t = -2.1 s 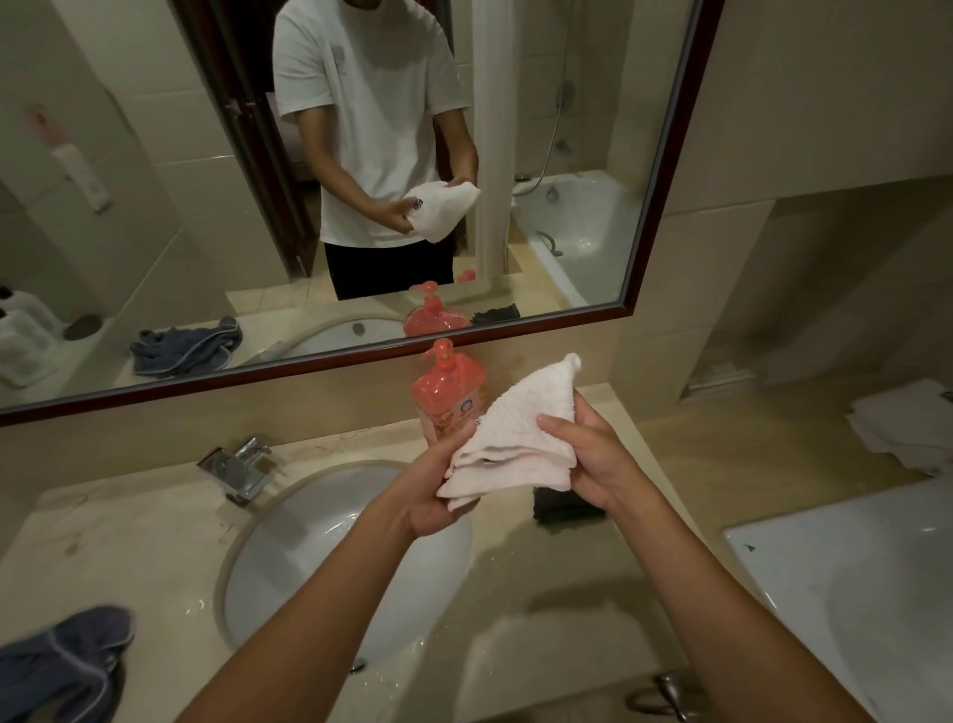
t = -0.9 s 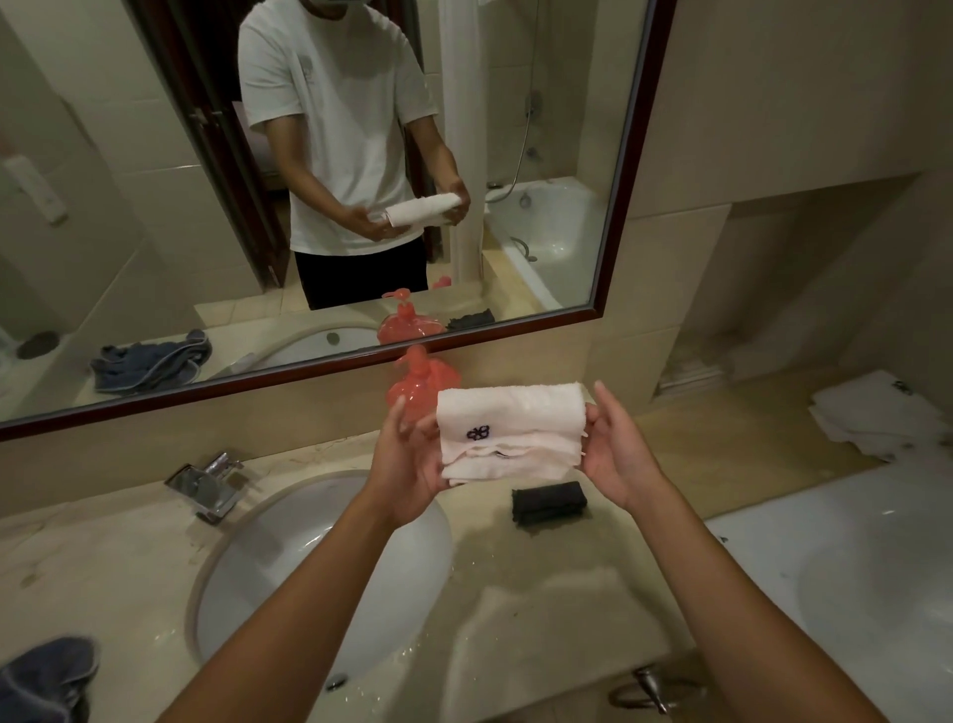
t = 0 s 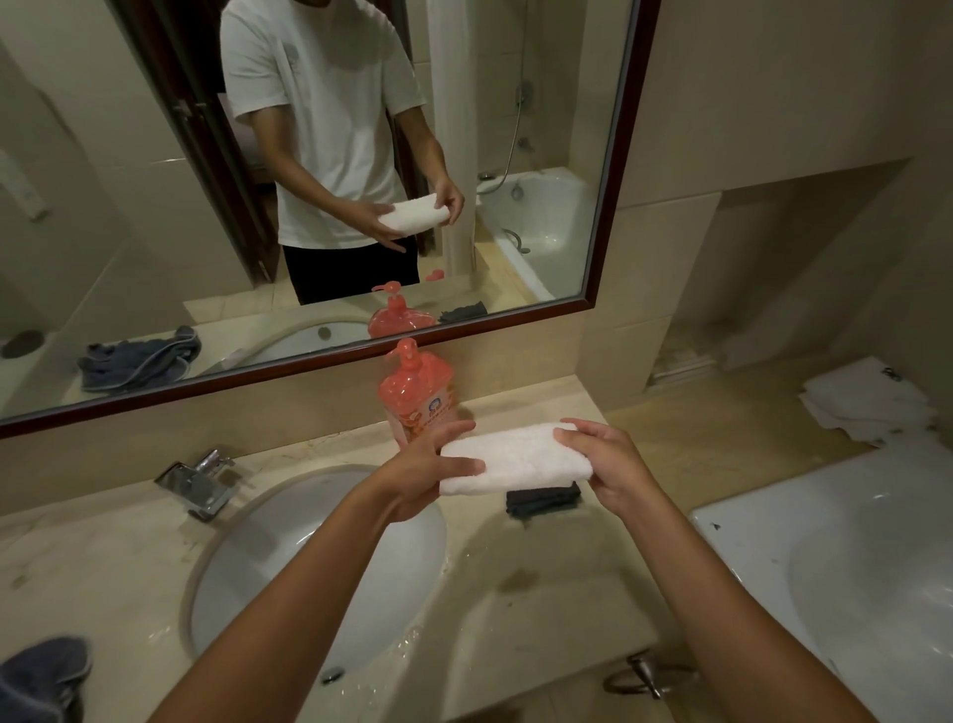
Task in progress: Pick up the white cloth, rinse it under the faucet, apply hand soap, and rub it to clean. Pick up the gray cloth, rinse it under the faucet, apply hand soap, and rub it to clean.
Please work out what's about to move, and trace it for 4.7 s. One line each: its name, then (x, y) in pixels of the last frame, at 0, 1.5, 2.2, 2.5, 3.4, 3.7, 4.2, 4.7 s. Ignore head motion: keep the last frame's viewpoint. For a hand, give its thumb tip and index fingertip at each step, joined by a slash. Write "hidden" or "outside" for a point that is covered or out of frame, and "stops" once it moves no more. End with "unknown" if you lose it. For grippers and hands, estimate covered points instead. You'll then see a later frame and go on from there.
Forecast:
white cloth: (515, 458) (560, 553) (587, 534) stops
blue-gray cloth: (42, 681) (42, 681) (42, 681) (42, 681) outside outside (40, 681) (200, 562)
left hand: (489, 462)/(479, 427) (528, 539)/(524, 525) (442, 524)/(422, 499) (238, 586)/(218, 560) outside outside outside (112, 526)/(131, 524)
right hand: (554, 438)/(555, 423) (596, 535)/(599, 512) (475, 505)/(484, 479) (282, 547)/(294, 510) outside/(18, 682) (19, 713)/outside (6, 623)/outside (161, 521)/(161, 521)

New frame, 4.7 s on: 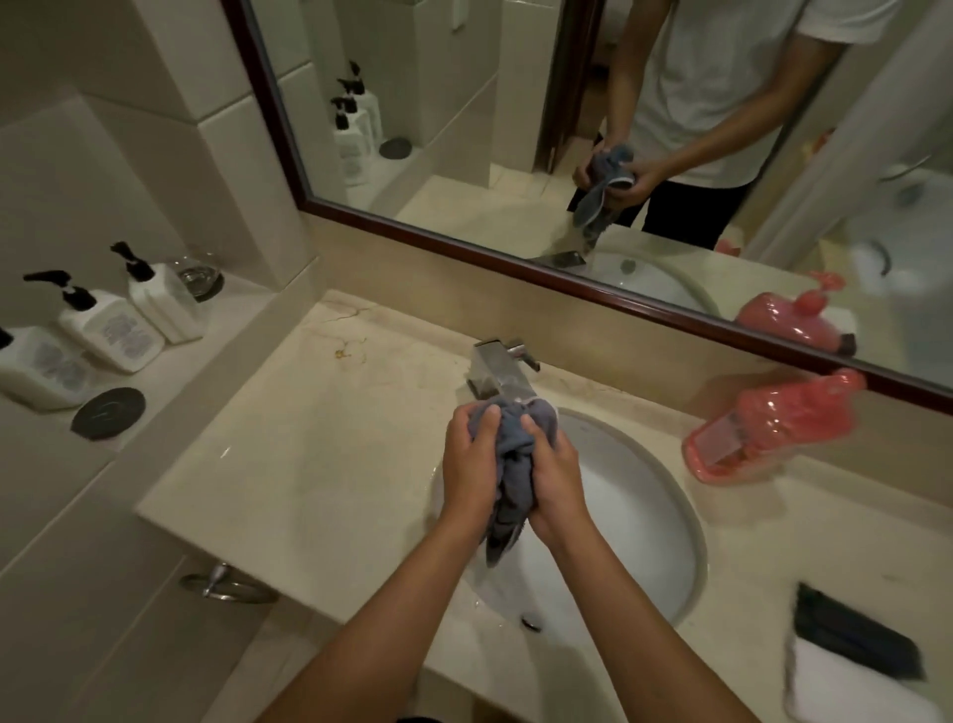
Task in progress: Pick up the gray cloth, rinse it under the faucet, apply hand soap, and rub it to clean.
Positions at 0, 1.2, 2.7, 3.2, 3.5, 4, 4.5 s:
blue-gray cloth: (512, 465) (523, 487) (521, 490) (514, 479) (513, 495) (524, 504) (506, 491)
left hand: (498, 405)/(501, 407) (504, 429)/(501, 433) (501, 438)/(517, 447) (510, 451)/(491, 431) (490, 429)/(505, 439) (511, 437)/(514, 437) (484, 446)/(486, 435)
right hand: (522, 419)/(512, 413) (537, 367)/(532, 366) (530, 427)/(517, 435) (524, 432)/(521, 426) (522, 446)/(514, 441) (519, 446)/(526, 434) (517, 431)/(520, 430)

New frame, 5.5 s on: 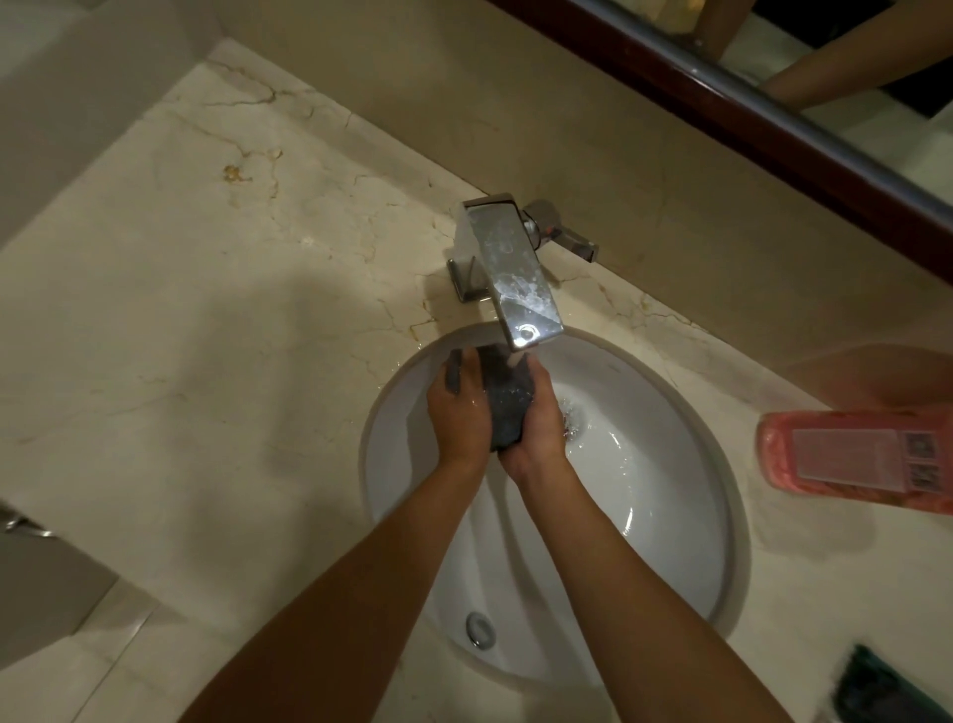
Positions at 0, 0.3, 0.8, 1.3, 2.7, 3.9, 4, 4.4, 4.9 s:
blue-gray cloth: (503, 397) (491, 390) (508, 398) (532, 405) (777, 593) (805, 618) (799, 630) (832, 690) (810, 634)
chrome faucet handle: (570, 240) (570, 240) (570, 240) (570, 244) (584, 259) stops
left hand: (467, 351)/(483, 354) (457, 348)/(478, 355) (478, 351)/(498, 354) (484, 350)/(505, 358) (863, 583)/(808, 545) (787, 573)/(736, 570) (808, 577)/(773, 556) (916, 596)/(913, 576) (741, 501)/(753, 459)
right hand: (514, 354)/(495, 363) (506, 363)/(500, 369) (551, 368)/(528, 364) (607, 260)/(586, 249) (835, 563)/(791, 557) (865, 653)/(873, 562) (910, 669)/(839, 561) (932, 601)/(875, 530) outside

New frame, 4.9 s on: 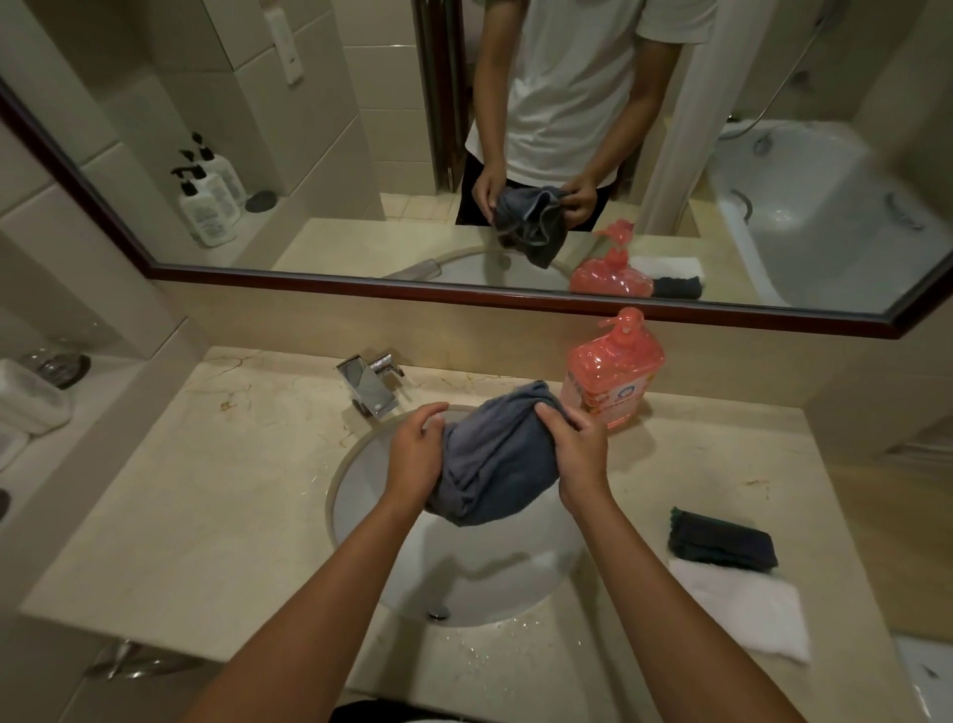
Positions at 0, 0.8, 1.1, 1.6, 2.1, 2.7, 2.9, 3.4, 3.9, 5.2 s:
blue-gray cloth: (496, 455) (536, 466) (501, 468) (498, 455) (522, 470) (522, 474) (528, 465) (569, 415) (580, 369) (526, 402)
left hand: (438, 413)/(450, 401) (548, 461)/(527, 440) (517, 443)/(489, 457) (470, 381)/(501, 409) (477, 394)/(536, 419) (495, 405)/(529, 431) (494, 409)/(522, 412) (548, 356)/(575, 365) (562, 318)/(603, 322) (495, 353)/(529, 353)
right hand: (536, 406)/(530, 399) (548, 363)/(535, 366) (538, 374)/(536, 377) (529, 401)/(511, 418) (523, 428)/(519, 433) (525, 456)/(514, 447) (552, 445)/(544, 445) (630, 311)/(640, 301) (632, 308)/(630, 304) (572, 335)/(565, 327)

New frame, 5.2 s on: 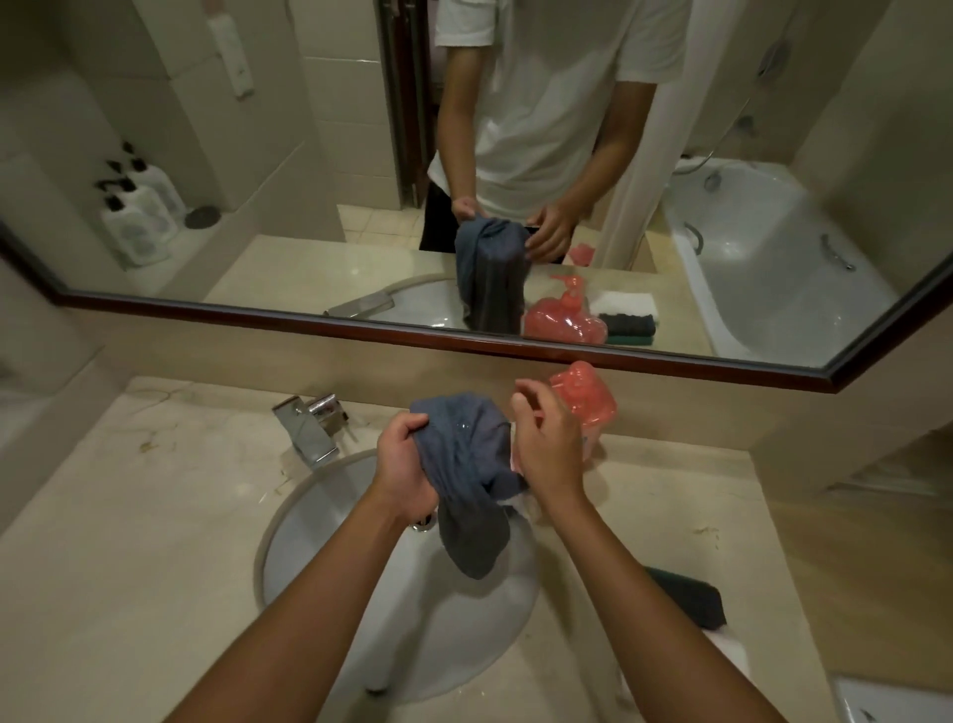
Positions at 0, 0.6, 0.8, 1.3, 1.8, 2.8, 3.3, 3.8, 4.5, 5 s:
blue-gray cloth: (469, 467) (346, 491) (317, 490) (277, 490) (294, 547) (369, 561) (362, 536) (374, 550) (372, 557) (379, 550)
left hand: (436, 414)/(473, 412) (325, 415)/(352, 427) (293, 427)/(320, 429) (269, 430)/(287, 437) (302, 474)/(316, 499) (370, 508)/(372, 533) (362, 491)/(364, 516) (377, 497)/(386, 518) (365, 497)/(374, 524) (359, 489)/(382, 506)
right hand: (518, 394)/(513, 383) (365, 427)/(355, 433) (348, 416)/(335, 436) (302, 473)/(314, 466) (342, 467)/(327, 468) (401, 505)/(370, 525) (390, 504)/(360, 526) (402, 488)/(374, 507) (396, 497)/(366, 519) (419, 491)/(403, 502)

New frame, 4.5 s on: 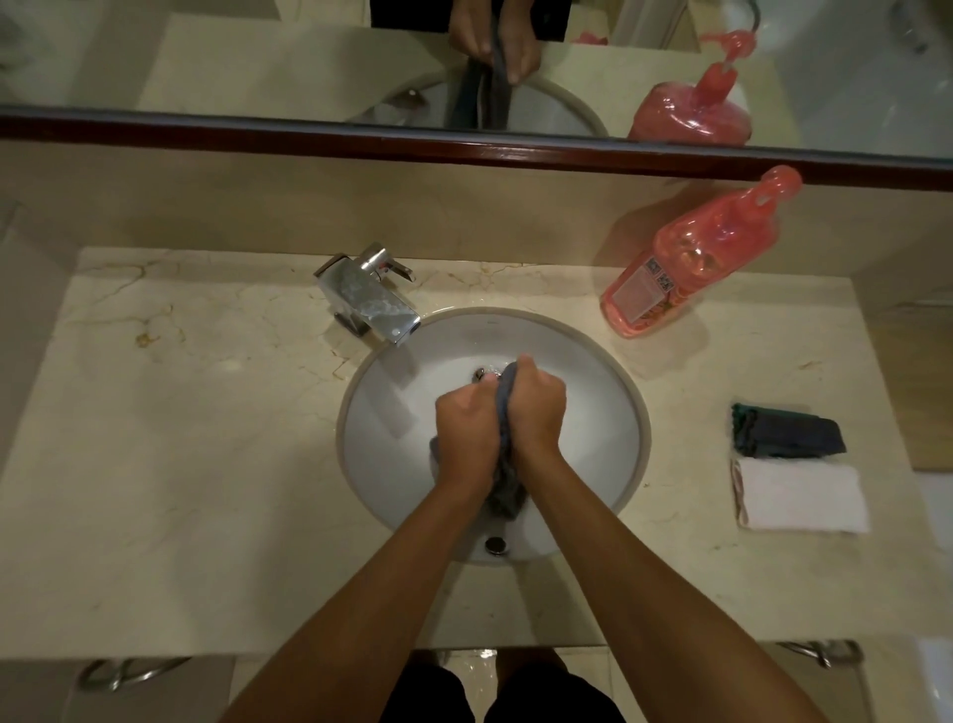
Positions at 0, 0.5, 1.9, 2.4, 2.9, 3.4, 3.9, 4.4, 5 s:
blue-gray cloth: (505, 440) (510, 431) (561, 360) (558, 390) (550, 405) (554, 400) (586, 431) (578, 438) (522, 426)
left hand: (479, 374)/(501, 404) (478, 366)/(509, 383) (515, 334)/(530, 370) (486, 289)/(517, 314) (515, 311)/(552, 366) (513, 339)/(553, 385) (548, 373)/(573, 403) (540, 365)/(581, 404) (498, 351)/(526, 388)
right hand: (513, 369)/(491, 399) (544, 360)/(520, 374) (611, 294)/(586, 267) (626, 295)/(604, 329) (586, 294)/(569, 354) (574, 345)/(558, 399) (595, 377)/(604, 417) (584, 340)/(584, 387) (529, 360)/(518, 401)

